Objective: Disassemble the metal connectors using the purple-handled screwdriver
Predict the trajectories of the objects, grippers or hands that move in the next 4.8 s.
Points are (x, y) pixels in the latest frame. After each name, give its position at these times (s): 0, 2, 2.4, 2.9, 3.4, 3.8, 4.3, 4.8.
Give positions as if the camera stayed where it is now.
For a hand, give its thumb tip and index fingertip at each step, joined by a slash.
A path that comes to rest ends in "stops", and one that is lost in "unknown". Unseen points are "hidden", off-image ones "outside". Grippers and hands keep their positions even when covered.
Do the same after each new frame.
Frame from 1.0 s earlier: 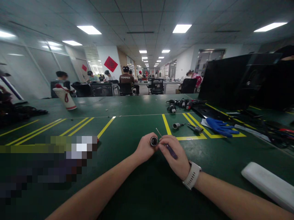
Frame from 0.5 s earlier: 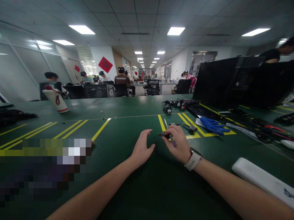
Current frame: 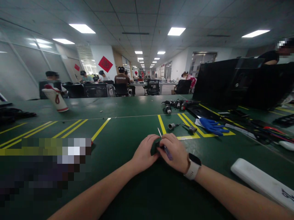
purple-handled screwdriver: (165, 147) (162, 204) (161, 205) (174, 194) (172, 193) (172, 192) (171, 196) (156, 195)
cylindrical metal connector: (155, 147) (149, 212) (134, 204) (131, 180) (120, 189) (124, 190) (123, 183) (119, 175)
right hand: (162, 148)/(161, 147) outside/(154, 216) (160, 219)/(153, 217) (164, 195)/(155, 200) (165, 192)/(165, 199) (163, 188)/(164, 198) (160, 197)/(161, 205) (148, 200)/(148, 203)

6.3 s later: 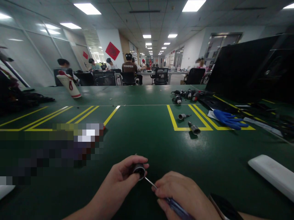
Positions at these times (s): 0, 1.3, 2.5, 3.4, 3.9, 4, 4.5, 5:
purple-handled screwdriver: (166, 198) (183, 189) (171, 198) (163, 201) (162, 202) (164, 202) (165, 203) (165, 204)
cylindrical metal connector: (139, 170) (140, 170) (142, 175) (143, 177) stops
left hand: (143, 173)/(148, 162) (144, 173)/(143, 160) (145, 175)/(151, 165) (143, 175)/(152, 166) (143, 177)/(151, 166) (143, 177)/(151, 166) (143, 179)/(151, 166) (141, 177)/(151, 169)
right hand: (161, 203)/(152, 203) (173, 187)/(177, 201) (166, 197)/(158, 201) (161, 207)/(158, 218) (162, 207)/(158, 216) (163, 207)/(158, 214) (165, 206)/(156, 210) (163, 207)/(156, 210)

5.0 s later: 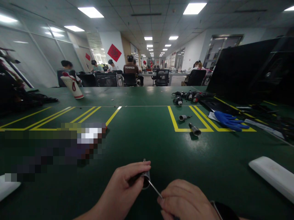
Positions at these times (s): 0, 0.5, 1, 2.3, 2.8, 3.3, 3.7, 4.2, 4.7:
purple-handled screwdriver: (166, 202) (165, 203) (167, 203) (174, 199) (173, 198) (172, 200) (169, 203) (168, 203) (167, 199)
left hand: (142, 176)/(153, 168) (141, 175)/(153, 167) (145, 180)/(152, 163) (145, 178)/(155, 168) (146, 176)/(154, 168) (147, 176)/(154, 168) (147, 176)/(153, 168) (145, 176)/(147, 168) (146, 176)/(149, 169)
right hand: (164, 205)/(158, 208) (162, 208)/(160, 215) (165, 201)/(157, 206) (170, 196)/(163, 203) (169, 194)/(162, 203) (171, 195)/(163, 204) (167, 202)/(162, 211) (165, 202)/(159, 209) (167, 197)/(158, 203)

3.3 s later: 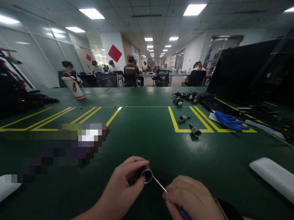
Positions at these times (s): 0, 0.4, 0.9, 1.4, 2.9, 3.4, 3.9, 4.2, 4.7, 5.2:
purple-handled screwdriver: (173, 200) (170, 203) (168, 203) (168, 199) (169, 202) (168, 203) (166, 204) (173, 183) (180, 178) (182, 169)
cylindrical metal connector: (146, 174) (146, 173) (146, 173) (147, 174) (147, 176) (147, 177) (142, 153) (158, 123) (174, 117) (173, 119)
left hand: (147, 176)/(155, 168) (147, 176)/(154, 169) (146, 176)/(147, 168) (146, 176)/(150, 170) (144, 177)/(150, 173) (145, 175)/(150, 174) (143, 150)/(145, 146) (158, 123)/(159, 119) (177, 120)/(175, 112) (170, 115)/(170, 114)
right hand: (172, 196)/(164, 205) (168, 202)/(163, 212) (166, 203)/(160, 209) (168, 198)/(159, 203) (167, 201)/(158, 205) (168, 200)/(158, 206) (167, 215)/(164, 212) (172, 185)/(166, 190) (174, 178)/(169, 181) (175, 169)/(171, 174)

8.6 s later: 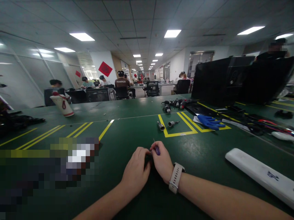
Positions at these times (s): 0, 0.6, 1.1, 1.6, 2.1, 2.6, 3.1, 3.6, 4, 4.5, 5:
purple-handled screwdriver: (156, 147) (163, 146) (170, 149) (165, 158) (163, 145) (168, 147) (168, 151) (162, 151) (158, 164) (158, 172) (156, 175)
cylindrical metal connector: (150, 155) (151, 159) (145, 155) (135, 147) (136, 150) (139, 151) (140, 153) (143, 156) (142, 159) stops
left hand: (147, 163)/(152, 157) (147, 163)/(153, 157) (140, 156)/(146, 153) (142, 152)/(139, 141) (139, 154)/(139, 143) (142, 155)/(141, 144) (143, 155)/(142, 145) (145, 157)/(145, 148) (145, 157)/(146, 151) stops
right hand: (153, 151)/(151, 148) (158, 143)/(156, 145) (166, 141)/(167, 152) (162, 150)/(161, 159) (161, 138)/(160, 145) (162, 142)/(166, 152) (162, 142)/(166, 150) (158, 149)/(157, 157) (153, 165)/(153, 170) (152, 173)/(151, 175) (151, 177)/(149, 178)

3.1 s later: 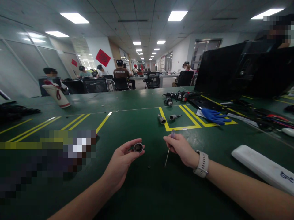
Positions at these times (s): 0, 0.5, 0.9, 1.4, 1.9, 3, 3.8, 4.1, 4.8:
purple-handled screwdriver: (170, 147) (163, 148) (159, 163) (158, 172) (156, 175) (164, 152) (162, 152) (162, 148) (162, 150)
cylindrical metal connector: (138, 148) (141, 151) (140, 155) (140, 155) (140, 155) (138, 152) (140, 152) stops
left hand: (141, 151)/(141, 140) (144, 153)/(144, 143) (144, 154)/(145, 146) (144, 154)/(145, 146) (144, 154)/(145, 146) (140, 152)/(142, 143) (141, 153)/(142, 144) (136, 144)/(142, 143) (139, 152)/(143, 143)
right hand: (163, 137)/(168, 145) (159, 146)/(158, 155) (153, 164)/(153, 169) (152, 173)/(150, 175) (150, 178)/(148, 178) (155, 148)/(159, 160) (159, 141)/(161, 149) (161, 137)/(163, 147) (158, 147)/(156, 156)

